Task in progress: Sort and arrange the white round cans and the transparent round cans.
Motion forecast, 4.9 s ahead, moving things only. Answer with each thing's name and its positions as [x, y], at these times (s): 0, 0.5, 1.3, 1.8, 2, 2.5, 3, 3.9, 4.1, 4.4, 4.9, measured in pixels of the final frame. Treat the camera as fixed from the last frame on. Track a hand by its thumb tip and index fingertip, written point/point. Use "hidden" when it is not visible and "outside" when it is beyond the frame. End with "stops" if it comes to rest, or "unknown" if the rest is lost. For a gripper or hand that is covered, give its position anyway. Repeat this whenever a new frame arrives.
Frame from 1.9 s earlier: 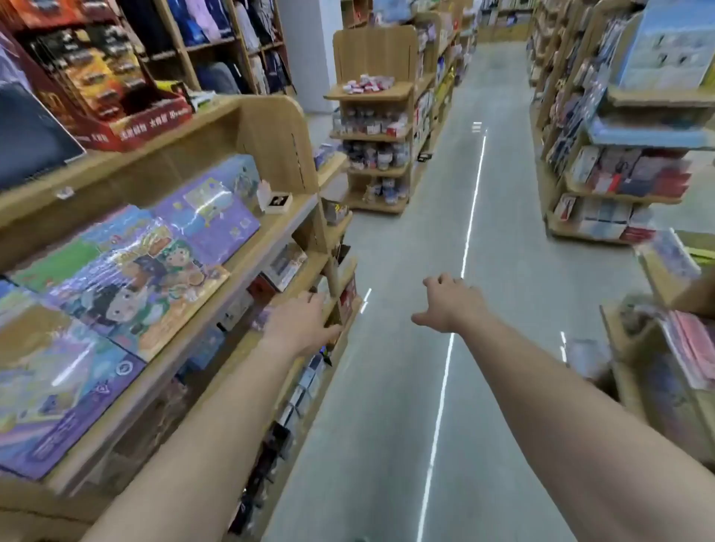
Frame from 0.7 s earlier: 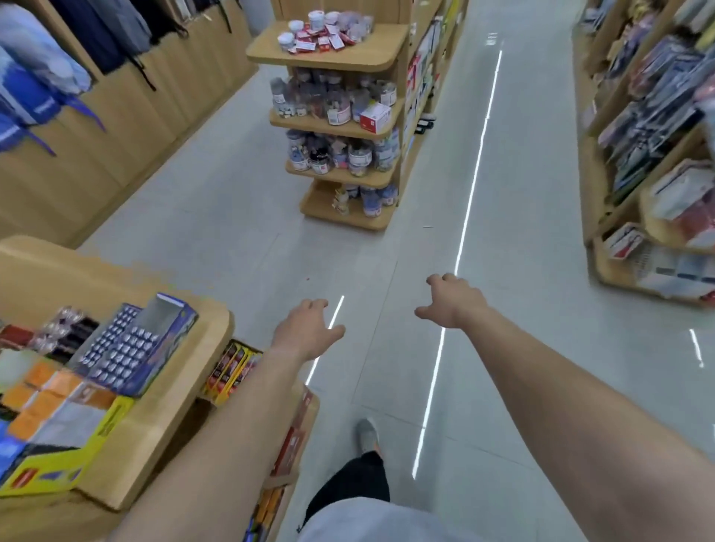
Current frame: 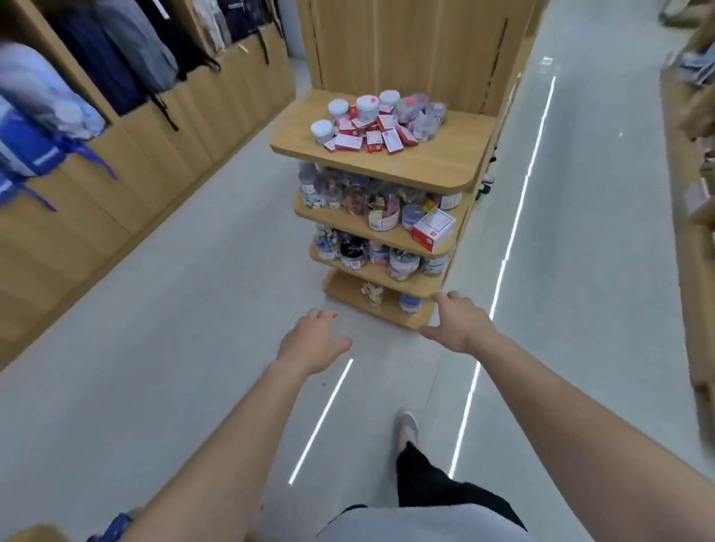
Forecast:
white round can with pink sticker: [368, 107] [368, 107] [340, 68] [321, 75] stops
transparent round can with pink sticker: hidden [396, 79] [399, 72] [340, 73] stops
white round can: [338, 108] [338, 108] [338, 108] [338, 108] [339, 106] [316, 88] stops
white round can: [389, 99] [389, 99] [389, 99] [389, 99] [387, 99] [336, 93] stops
white round can: [322, 130] [322, 130] [322, 130] [322, 130] [322, 130] [322, 130] [315, 115] [315, 117] [314, 105] stops
transparent round can with pink sticker: hidden [417, 99] [417, 99] [417, 99] [417, 99] [417, 99] [417, 102] [335, 113] stops
transparent round can with white label: hidden [434, 107] [434, 107] [434, 107] [434, 107] [434, 107] [434, 107] [434, 107] [434, 107] [433, 106] [333, 84]
transparent round can of coloured clips: hidden [423, 123] [423, 123] [423, 123] [423, 123] [423, 123] [423, 123] [423, 123] [418, 121] [438, 144] [361, 103]
left hand: [349, 338]/[333, 311] [336, 168]/[328, 156] [350, 73]/[340, 65] [317, 89]/[320, 87] [327, 107]/[335, 101] [304, 87]/[306, 83] [309, 115]/[309, 106] [307, 98]/[307, 89] [317, 86]/[319, 82] [420, 92]/[426, 87] [337, 82]/[330, 65]
right hand: [419, 329]/[433, 300] [381, 157]/[385, 144] [395, 92]/[407, 82] [346, 81]/[354, 81] [379, 95]/[390, 93] [323, 95]/[337, 90] [402, 99]/[414, 96] [322, 98]/[336, 99] [396, 89]/[404, 95] [419, 126]/[432, 120] [344, 87]/[359, 78]

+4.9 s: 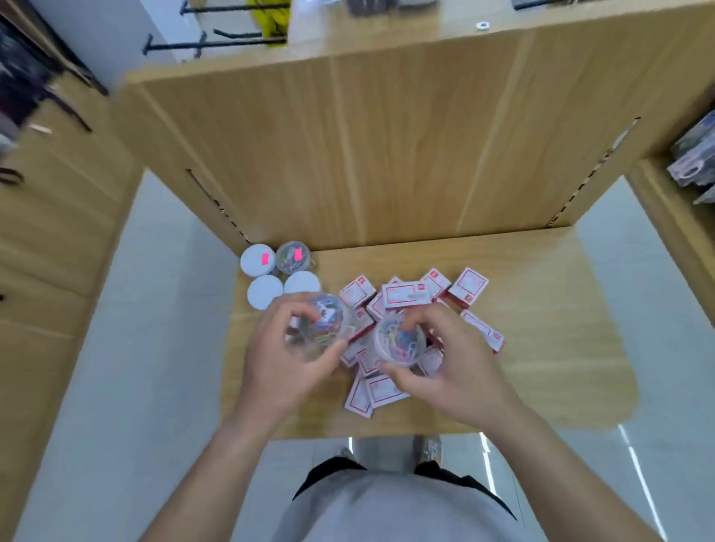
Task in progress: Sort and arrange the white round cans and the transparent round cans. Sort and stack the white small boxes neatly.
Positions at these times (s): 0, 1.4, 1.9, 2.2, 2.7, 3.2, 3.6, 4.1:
transparent round can with white label: [323, 320] [260, 369] stops
transparent round can of coloured clips: [399, 340] hidden [304, 359] stops
flat white box with red print: hidden [503, 267] [527, 277] [536, 272] [551, 274] stops
flat white box with red print: [407, 294] [392, 291] [475, 247] [504, 250] stops
flat white box with red print: hidden [484, 336] [484, 336] [484, 336] [484, 336] [522, 318] [571, 316] [571, 316]
flat white box with red print: hidden [446, 318] [446, 318] [446, 318] [446, 318] [475, 310] [503, 307] [530, 316]
small red and white box: [468, 286] [468, 286] [468, 286] [469, 289] [464, 253] stops
left hand: [348, 341]/[321, 321] [402, 310]/[405, 281] [472, 261]/[481, 241] [490, 271]/[485, 249] [459, 262]/[456, 243] [472, 333]/[472, 304] [453, 317]/[449, 301] [399, 338]/[398, 317]
right hand: [385, 368]/[406, 336] [502, 276]/[511, 265] [528, 286]/[534, 278] [529, 280]/[525, 252] [516, 313]/[517, 297] [541, 321]/[539, 316] [476, 361]/[480, 319] [451, 368]/[438, 337]

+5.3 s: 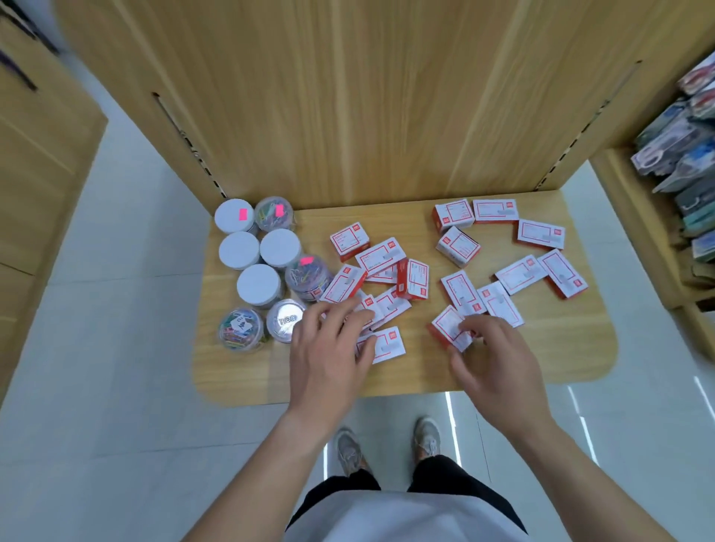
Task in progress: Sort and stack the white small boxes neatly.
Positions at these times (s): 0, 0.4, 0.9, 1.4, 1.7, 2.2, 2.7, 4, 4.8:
flat white box with red print: [353, 351] [353, 351] [353, 351] [353, 351] [354, 350] [354, 349] [355, 348] [401, 317] [382, 316]
flat white box with red print: hidden hidden [384, 307] [384, 307] [384, 307] [384, 307] [384, 307] [427, 307] [422, 323]
flat white box with red print: [344, 285] [344, 285] [344, 285] [348, 280] [355, 297] [387, 290] [399, 286] [427, 276] [426, 278]
flat white box with red print: [381, 255] [381, 255] [381, 255] [374, 258] [406, 264] [425, 262] hidden [451, 261] [441, 246]
flat white box with red print: hidden hidden [390, 272] [388, 270] [394, 273] [416, 270] [391, 260] hidden hidden
small red and white box: [414, 279] [413, 276] [399, 204] [380, 205] stops
small red and white box: [364, 311] [360, 331] [327, 221] stops
small red and white box: [451, 327] [418, 281] [381, 227] stops
left hand: [369, 337]/[366, 316] [366, 348]/[365, 329] [331, 226]/[324, 218] [353, 298]/[343, 279] [351, 316]/[354, 302] [379, 318]/[385, 294] [358, 374]/[347, 357] [437, 356]/[412, 312] [433, 365]/[417, 326]
right hand: [456, 350]/[462, 331] [402, 303]/[416, 275] [386, 226]/[405, 201] [386, 274]/[380, 247] [417, 280]/[419, 258] [426, 285]/[424, 257] [407, 290]/[404, 268] [484, 292]/[483, 263] [435, 286]/[426, 261]

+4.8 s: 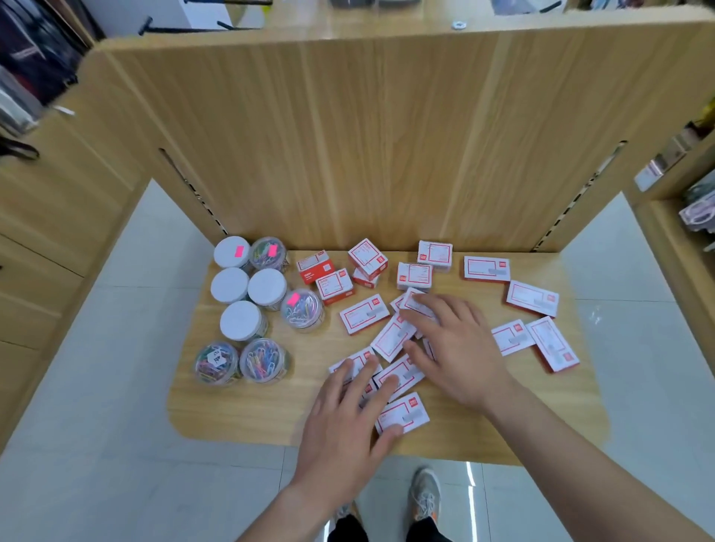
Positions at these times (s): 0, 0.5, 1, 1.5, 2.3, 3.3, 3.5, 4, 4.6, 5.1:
flat white box with red print: [353, 367] [382, 396] stops
flat white box with red print: [399, 377] [424, 379] stops
flat white box with red print: [364, 313] [373, 308] hidden hidden [440, 263] stops
flat white box with red print: [393, 336] [433, 337] [433, 337] [433, 337] [433, 337] [470, 323] [470, 335] [402, 326] [385, 325] [383, 333]
flat white box with red print: hidden [383, 359] [384, 356] [384, 356] [384, 356] [404, 328] [394, 327] [379, 338] hidden hidden
flat white box with red print: [453, 361] [453, 361] [453, 361] [453, 361] [453, 361] [453, 361] [453, 361] [453, 361] [424, 354] [412, 337]
flat white box with red print: [416, 304] [459, 299] stops
small red and white box: [435, 255] [428, 259] [461, 258] [319, 274] [324, 279] stops
small red and white box: [414, 276] [414, 276] [416, 272] [285, 294] stops
left hand: [398, 425]/[389, 381] [381, 346]/[377, 316] [413, 291]/[405, 278] [289, 305]/[284, 294] [425, 420]/[399, 341] [401, 362]/[392, 333] [384, 357]/[382, 336] [372, 352]/[364, 326] [379, 351]/[373, 328] [377, 399]/[369, 373]
right hand: [408, 343]/[406, 315] [424, 276]/[433, 247] [464, 277]/[467, 254] [324, 295]/[328, 282] [504, 335]/[533, 299] [464, 342]/[466, 307] [459, 354]/[474, 310] [413, 340]/[414, 309] [438, 356]/[426, 334] [420, 339]/[411, 322]

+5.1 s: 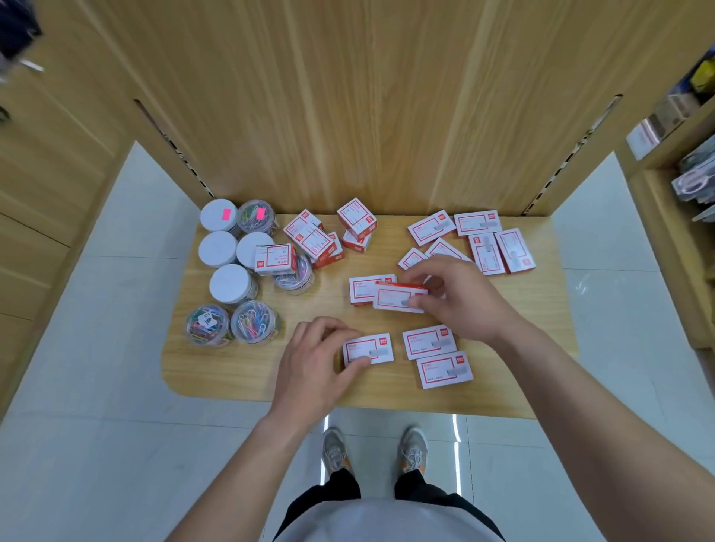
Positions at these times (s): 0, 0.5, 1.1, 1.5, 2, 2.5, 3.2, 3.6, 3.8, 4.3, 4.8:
flat white box with red print: [515, 250] [515, 250] [515, 250] [515, 250] [515, 250] [515, 250] [515, 251] [522, 273] [520, 268] [456, 296] [458, 296]
flat white box with red print: [486, 253] [486, 253] [486, 253] [486, 253] [486, 253] [486, 253] [486, 253] [486, 253] [486, 253] [486, 253] [561, 226]
flat white box with red print: [491, 301] [491, 301] [491, 301] [491, 301] [498, 336] [506, 360] [481, 344] stops
flat white box with red print: [465, 313] [465, 313] [465, 313] [465, 313] [465, 313] [468, 337] [475, 357] [475, 357] [475, 357] hidden hidden
flat white box with red print: [444, 370] [444, 370] [464, 384] [430, 342] [376, 334] stops
flat white box with red print: [368, 350] [364, 351] [417, 343] hidden hidden hidden hidden hidden hidden hidden hidden
flat white box with red print: [400, 297] [380, 283] stops
flat white box with red print: [413, 259] [413, 259] [413, 259] [413, 259] [413, 259] [413, 259] [427, 273] [438, 308] [440, 299] hidden hidden
left hand: [367, 358]/[359, 334] [362, 371]/[355, 339] [409, 365]/[411, 335] [417, 374]/[412, 330] [379, 356]/[370, 337] [434, 357]/[453, 338] [440, 283]/[437, 256] [456, 307]/[449, 282] [462, 298]/[446, 274] [433, 261]/[441, 249] [436, 261]/[446, 246]
right hand: [408, 301]/[400, 284] [445, 332]/[441, 317] [481, 409]/[485, 378] [461, 350]/[467, 335] [487, 357]/[502, 342] [519, 373]/[506, 340] [532, 290]/[528, 262] [522, 300]/[538, 283] [510, 283]/[532, 264] [478, 313]/[471, 295] [506, 272]/[516, 256]

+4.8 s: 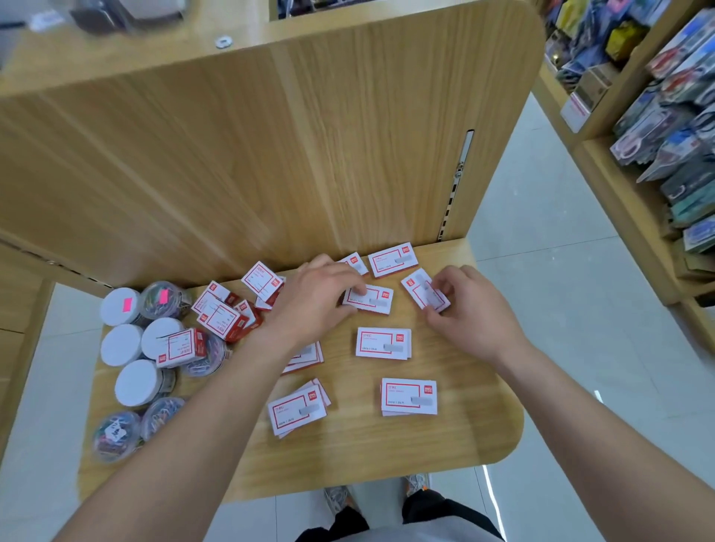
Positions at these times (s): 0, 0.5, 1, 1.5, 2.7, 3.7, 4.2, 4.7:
flat white box with red print: [425, 291] [427, 300] [423, 305] [396, 254] hidden hidden hidden hidden
flat white box with red print: [409, 396] [409, 396] [409, 396] [409, 396] [393, 407] [387, 379] stops
flat white box with red print: [297, 408] [297, 408] [297, 408] [297, 408] [298, 402] [291, 369] [316, 329] [333, 307]
flat white box with red print: [353, 264] [353, 264] [350, 276] [360, 263] [387, 256] stops
flat white box with red print: [304, 356] [304, 356] [304, 356] [304, 356] [304, 356] [291, 343] [305, 302] [323, 280]
flat white box with red print: [369, 298] [388, 344] [383, 342] [383, 342] [383, 342] [383, 342] [382, 328] [377, 342]
left hand: [355, 310]/[361, 292] [378, 346]/[374, 325] [337, 293]/[340, 278] [346, 284]/[348, 273] [300, 427]/[283, 413] [282, 390]/[273, 364] [310, 352]/[297, 329] [319, 328]/[309, 303]
right hand: [427, 308]/[434, 289] [431, 305]/[436, 281] [434, 313]/[414, 284] [417, 271]/[419, 257] [407, 424]/[403, 410] [399, 403]/[390, 374] [387, 347]/[376, 307] [384, 337]/[382, 299]

